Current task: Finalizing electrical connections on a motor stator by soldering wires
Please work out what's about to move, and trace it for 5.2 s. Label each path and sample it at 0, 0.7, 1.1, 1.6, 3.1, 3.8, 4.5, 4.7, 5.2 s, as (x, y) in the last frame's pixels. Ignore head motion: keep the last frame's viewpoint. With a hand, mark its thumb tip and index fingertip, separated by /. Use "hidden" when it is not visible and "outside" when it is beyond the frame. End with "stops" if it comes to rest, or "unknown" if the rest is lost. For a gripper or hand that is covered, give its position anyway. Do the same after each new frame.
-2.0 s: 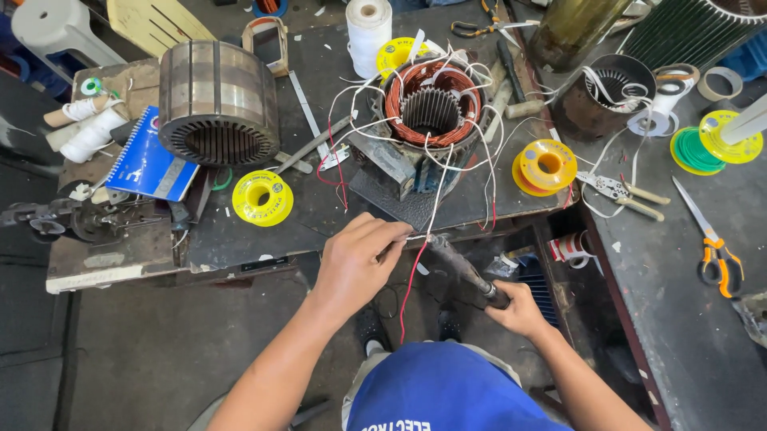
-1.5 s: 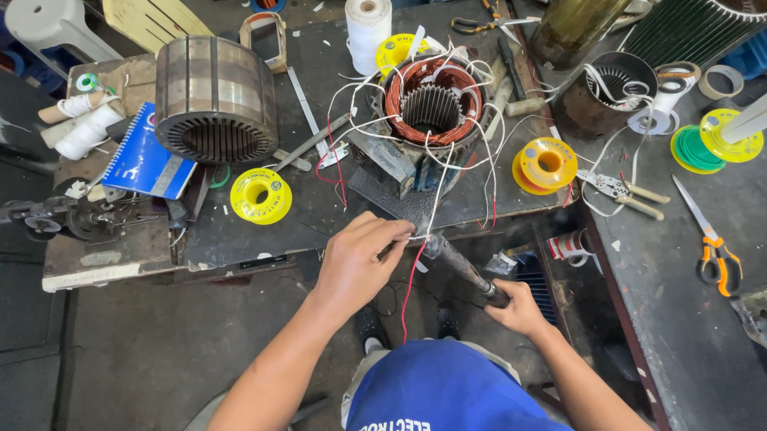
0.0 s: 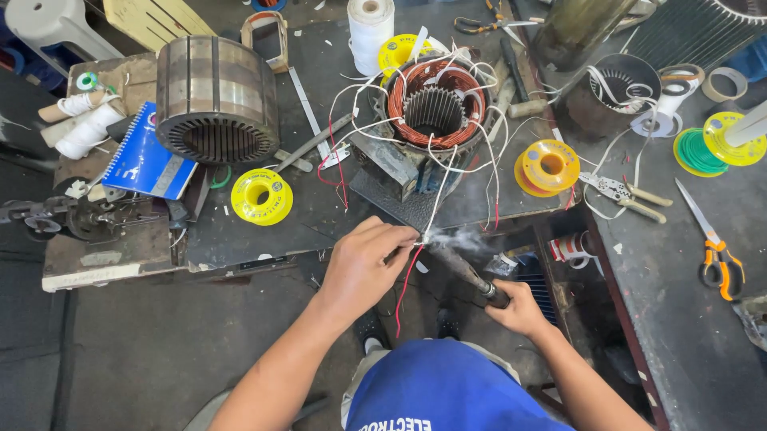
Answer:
piece of solder wire: (413, 244) (415, 237) (412, 235) (409, 236) (381, 260) (385, 270) stops
left hand: (408, 244)/(417, 239) (410, 237)/(419, 229) (407, 236)/(414, 226) (405, 240)/(406, 225) (395, 263)/(397, 262) (401, 273)/(401, 269) stops

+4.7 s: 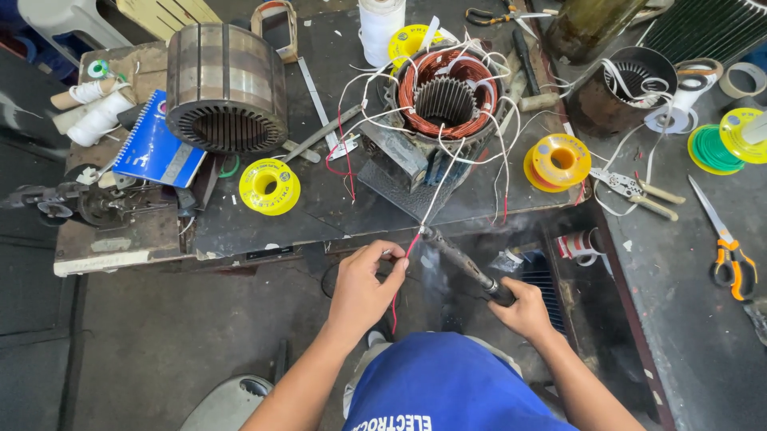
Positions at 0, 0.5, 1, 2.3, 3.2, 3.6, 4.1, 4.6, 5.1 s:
large soldering iron: (467, 265) (467, 265) (507, 272) (579, 255) (532, 237) (515, 239) (512, 241) stops
piece of solder wire: (388, 259) (389, 256) (395, 251) (477, 270) (493, 305) (483, 304) (485, 305) (464, 292) (490, 231)
copper-wound stator with lead wires: (445, 104) (445, 104) (445, 104) (445, 104) (463, 110) (454, 107) stops
dark square base plate: (415, 181) (415, 181) (415, 181) (415, 181) (451, 183) (442, 180) stops
left hand: (403, 264)/(402, 258) (406, 265)/(403, 254) (411, 256)/(401, 243) (489, 262)/(495, 253) (506, 291)/(509, 284) (505, 295)/(507, 289) (501, 297)/(503, 289) (482, 295)/(467, 271) (478, 238)/(489, 221)
right hand: (492, 301)/(503, 300) (493, 302)/(503, 298) (518, 315)/(523, 309) (579, 309)/(585, 308) (568, 272)/(570, 267) (554, 268)/(565, 263) (548, 268)/(559, 263) (539, 271)/(546, 268) (538, 270)/(545, 266)

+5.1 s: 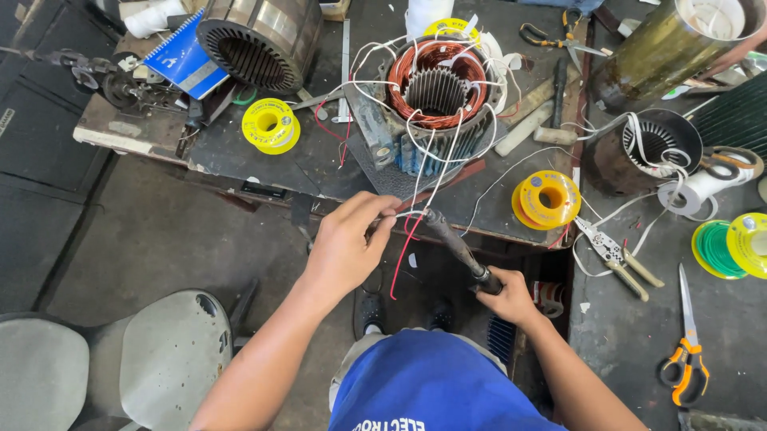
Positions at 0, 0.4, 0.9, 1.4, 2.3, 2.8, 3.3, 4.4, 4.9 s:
piece of solder wire: (403, 214) (406, 212) (408, 208) (407, 211) (408, 205) (408, 209) (408, 214) (415, 205) (395, 207)
left hand: (391, 218)/(404, 204) (393, 212)/(400, 204) (396, 210)/(402, 204) (395, 213)/(397, 202) (396, 208)/(399, 198) (397, 212)/(401, 201) (398, 217)/(402, 205) (408, 208)/(414, 195) (397, 213)/(401, 202)

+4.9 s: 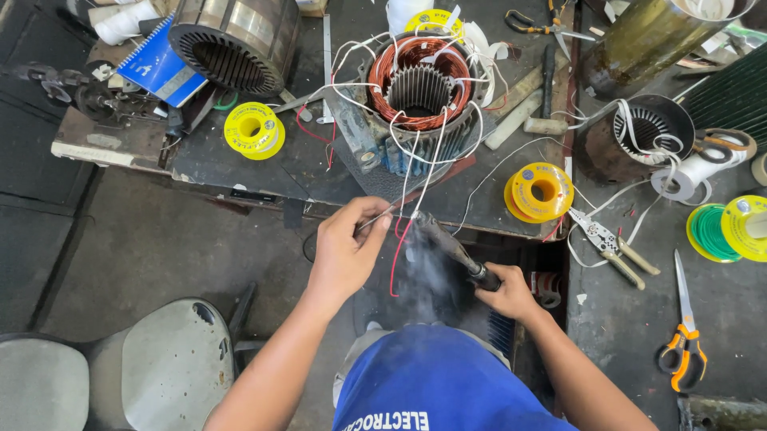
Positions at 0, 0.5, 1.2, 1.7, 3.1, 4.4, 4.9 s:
large soldering iron: (455, 250) (453, 251) (455, 251) (455, 251) (542, 243) (500, 270) (530, 273)
piece of solder wire: (381, 215) hidden hidden hidden (346, 178) (368, 184) hidden
left hand: (383, 221)/(387, 210) (390, 251)/(395, 245) (390, 249)/(392, 246) (391, 252)/(390, 248) (376, 167)/(337, 143) (383, 185)/(386, 182) (420, 191)/(410, 194)
right hand: (477, 289)/(483, 286) (480, 287)/(487, 281) (479, 287)/(487, 282) (479, 286)/(489, 282) (521, 298)/(525, 300) (473, 313)/(479, 321) (506, 320)/(516, 328)

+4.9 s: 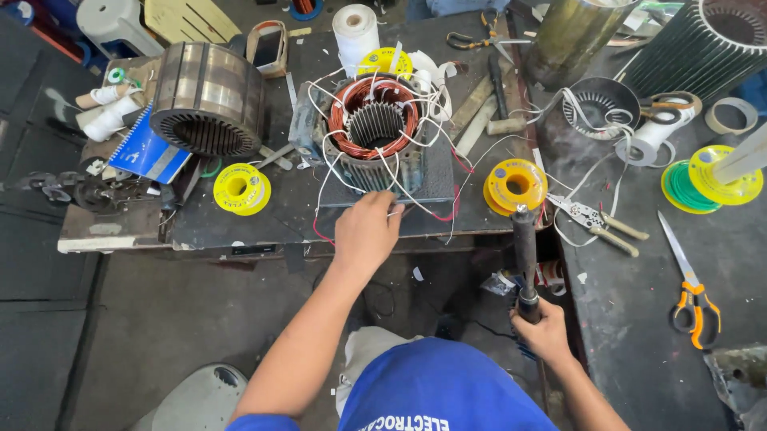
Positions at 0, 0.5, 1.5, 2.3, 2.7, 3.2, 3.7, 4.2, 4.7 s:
large soldering iron: (525, 263) (467, 276) (393, 286) (382, 272) (382, 266) stops
left hand: (398, 209)/(389, 213) (374, 218)/(372, 216) (268, 128)/(281, 121) (342, 160)/(344, 156) (346, 161)/(346, 156) (347, 162)/(354, 157) stops
right hand: (514, 314)/(525, 320) (449, 319)/(461, 328) (373, 327)/(379, 334) (350, 303)/(351, 307) (349, 299)/(353, 302) (347, 292)/(349, 297) stops

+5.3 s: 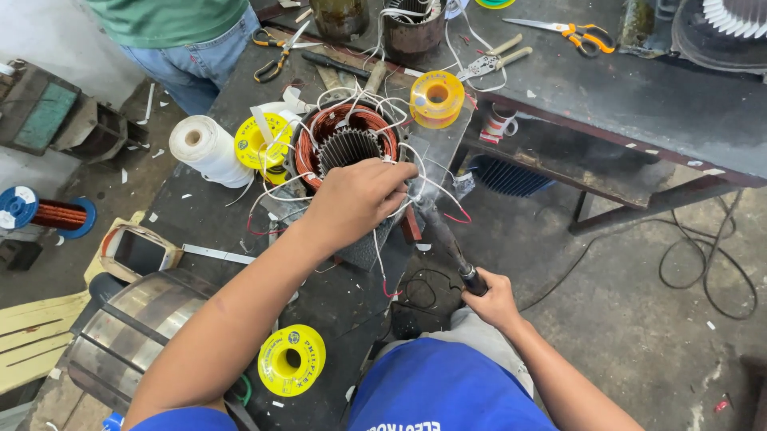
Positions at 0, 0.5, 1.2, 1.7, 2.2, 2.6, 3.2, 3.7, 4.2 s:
large soldering iron: (451, 245) (451, 245) (451, 247) (449, 247) (455, 251) (473, 258) (523, 164) (470, 111) (456, 88)
piece of solder wire: hidden hidden hidden hidden hidden hidden hidden (395, 157) (328, 259)
copper-wound stator with lead wires: (348, 153) (348, 153) (348, 153) (348, 153) (348, 153) (348, 153) (348, 153) (348, 153) (345, 168)
dark square base plate: (369, 224) (369, 224) (369, 224) (369, 224) (369, 224) (369, 224) (369, 224) (369, 224) (375, 196)
left hand: (399, 193)/(410, 176) (406, 189)/(412, 174) (398, 214)/(396, 196) (395, 214)/(393, 211) (392, 213)/(393, 210) (391, 218)/(390, 220) (388, 222)/(395, 212) (410, 155)/(392, 153) (343, 236)/(312, 239)
right hand: (466, 291)/(474, 291) (467, 292)/(473, 290) (465, 293)/(472, 291) (464, 293)/(470, 291) (467, 295)/(472, 294) (483, 308)/(491, 307) (537, 220)/(547, 219) (520, 147)/(522, 143) (494, 151)/(495, 149)

